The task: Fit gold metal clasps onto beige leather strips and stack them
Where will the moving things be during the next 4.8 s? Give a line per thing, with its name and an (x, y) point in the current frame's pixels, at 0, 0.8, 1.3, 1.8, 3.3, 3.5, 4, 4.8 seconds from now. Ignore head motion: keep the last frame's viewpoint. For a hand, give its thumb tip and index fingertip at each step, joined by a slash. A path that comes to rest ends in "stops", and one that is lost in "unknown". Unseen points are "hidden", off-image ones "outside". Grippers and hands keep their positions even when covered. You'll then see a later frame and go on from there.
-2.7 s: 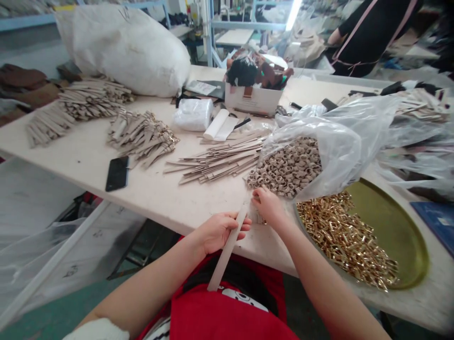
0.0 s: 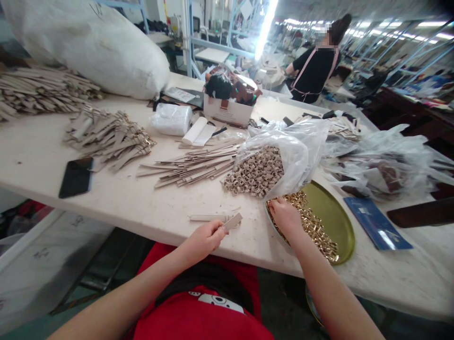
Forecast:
beige leather strip: (224, 228) (229, 220) (224, 226) (218, 234) (221, 240) (220, 242) (222, 236) (222, 236)
gold metal clasp: hidden (257, 212) (232, 229) (231, 234) (233, 236) (232, 237) (227, 237) (236, 227)
left hand: (226, 229)/(227, 236) (237, 225)/(236, 225) (230, 232)/(232, 233) (226, 239)/(235, 232) (224, 241)/(224, 240) (223, 244)/(225, 241) (225, 240)/(228, 239) (219, 240)/(218, 249)
right hand: (271, 207)/(272, 209) (259, 211)/(262, 217) (235, 222)/(229, 229) (231, 236)/(229, 232) (233, 239)/(227, 232) (232, 242)/(227, 233) (231, 240)/(231, 234) (237, 230)/(237, 224)

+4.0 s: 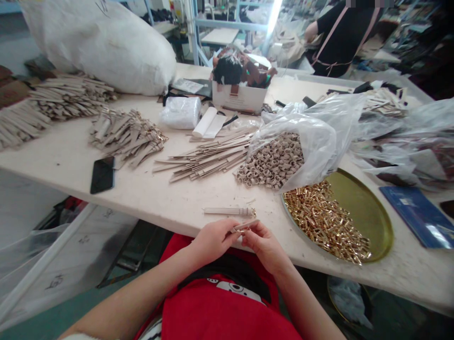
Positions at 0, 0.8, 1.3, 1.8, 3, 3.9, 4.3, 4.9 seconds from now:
beige leather strip: (236, 230) (236, 229) (235, 232) (238, 229) (234, 211) (231, 213) (231, 214) (234, 208)
gold metal clasp: (241, 230) (251, 221) (245, 226) (235, 230) (230, 212) (227, 216) (226, 215) (228, 211)
small beige leather loop: hidden hidden hidden hidden (248, 185) (243, 211) (242, 211) (251, 203)
left hand: (239, 234)/(242, 232) (233, 234)/(233, 242) (235, 235)/(235, 240) (242, 233)/(237, 240) (237, 211)/(235, 217) (236, 214)/(234, 218) (236, 212)/(236, 217) (239, 209)/(238, 214)
right hand: (246, 233)/(245, 228) (252, 224)/(251, 217) (246, 226)/(245, 223) (246, 228)/(242, 229) (249, 184)/(248, 184) (245, 208)/(246, 212) (247, 207)/(247, 211) (254, 202)/(251, 204)

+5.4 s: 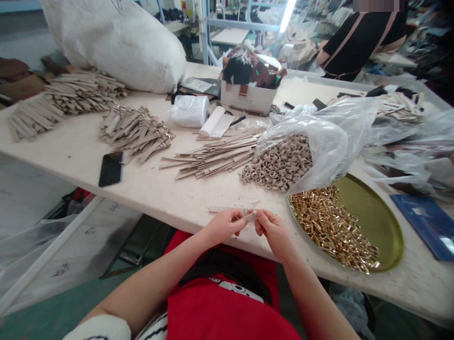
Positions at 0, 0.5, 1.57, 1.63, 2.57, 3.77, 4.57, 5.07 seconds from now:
beige leather strip: (241, 220) (241, 218) (239, 233) (238, 233) (243, 227) (236, 212) (229, 210) (229, 210)
beige leather strip: hidden hidden hidden hidden hidden hidden (237, 241) (232, 234)
gold metal clasp: (237, 221) (247, 219) (260, 224) (260, 225) (260, 227) (266, 209) (256, 212) (256, 212)
small beige leather loop: hidden (242, 217) (245, 232) (244, 232) hidden (256, 211) (245, 211) (245, 211)
small beige leather loop: (254, 214) (250, 216) (249, 230) (248, 231) hidden (261, 209) (249, 212) (249, 212)
left hand: (248, 221)/(244, 229) (242, 223)/(245, 216) (248, 241)/(248, 235) (249, 242)/(250, 235) (250, 235)/(251, 223) (228, 217)/(220, 220) (241, 216)/(234, 216) (238, 213)/(233, 212)
right hand: (256, 213)/(249, 215) (265, 215)/(253, 222) (255, 225)/(256, 227) (254, 225)/(255, 224) (253, 228)/(246, 222) (269, 201)/(264, 202) (253, 222)/(250, 228) (272, 187)/(270, 185)

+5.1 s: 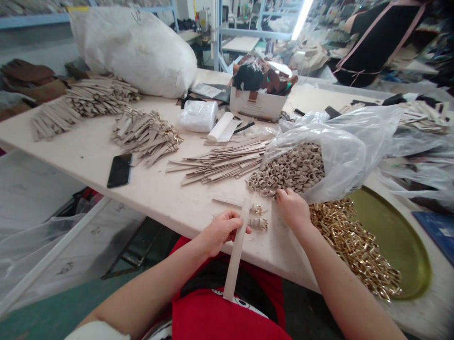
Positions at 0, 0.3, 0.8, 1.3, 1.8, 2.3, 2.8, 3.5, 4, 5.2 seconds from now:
beige leather strip: (238, 246) (232, 237) (237, 240) (234, 248) (243, 239) (247, 240) (247, 238) (251, 240) (251, 244) (251, 240)
small beige leather loop: (278, 195) (285, 191) (265, 225) (263, 226) (262, 230) (268, 237) (269, 233) (271, 232) (267, 235) (258, 238)
left hand: (244, 225)/(240, 223) (246, 232)/(241, 226) (252, 235)/(252, 229) (249, 238)/(250, 240) (249, 239)/(247, 249) (248, 240)/(251, 249) (250, 242)/(249, 251) (259, 240)/(257, 249) (256, 245)/(257, 256) (257, 242)/(256, 225)
right hand: (280, 197)/(278, 194) (282, 195)/(280, 190) (269, 224)/(268, 224) (269, 223)/(260, 220) (268, 226)/(258, 221) (272, 226)/(259, 230) (270, 225)/(266, 223) (274, 225)/(270, 215) (273, 227)/(260, 231) (260, 237)/(254, 233)

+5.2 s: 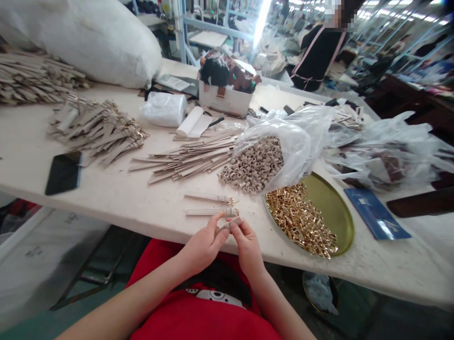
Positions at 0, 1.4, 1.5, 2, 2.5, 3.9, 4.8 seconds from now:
beige leather strip: (221, 230) (212, 228) (215, 230) (208, 239) (218, 230) (225, 233) (224, 235)
gold metal clasp: hidden (234, 216) (235, 223) (229, 228) (236, 221) (222, 234) (219, 236)
left hand: (227, 230)/(227, 216) (232, 218)/(230, 222) (233, 223)/(232, 224) (229, 224)/(227, 228) (224, 230)/(224, 239) (224, 241)/(224, 241) (227, 237)/(220, 244)
right hand: (230, 225)/(225, 223) (232, 223)/(232, 223) (237, 219)/(234, 223) (229, 233)/(231, 236) (238, 222)/(241, 226) (229, 236)/(227, 232) (227, 238)/(225, 234)

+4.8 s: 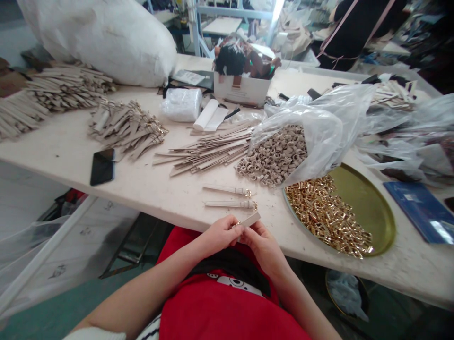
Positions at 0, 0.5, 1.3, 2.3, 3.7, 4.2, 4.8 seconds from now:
beige leather strip: (243, 225) (243, 226) (245, 220) (235, 216) (237, 228) stops
gold metal clasp: (238, 225) (240, 225) (238, 220) (230, 216) hidden (257, 227) (255, 226)
small beige leather loop: hidden hidden hidden (245, 210) (244, 226) stops
left hand: (246, 226)/(239, 233) (247, 228)/(238, 234) (248, 226)/(237, 228) (242, 215)/(239, 222) (246, 234)/(240, 230) (244, 235)/(244, 234) (246, 234)/(244, 226)
right hand: (246, 227)/(244, 224) (244, 231)/(244, 224) (246, 223)/(247, 226) (248, 211)/(249, 209) unknown

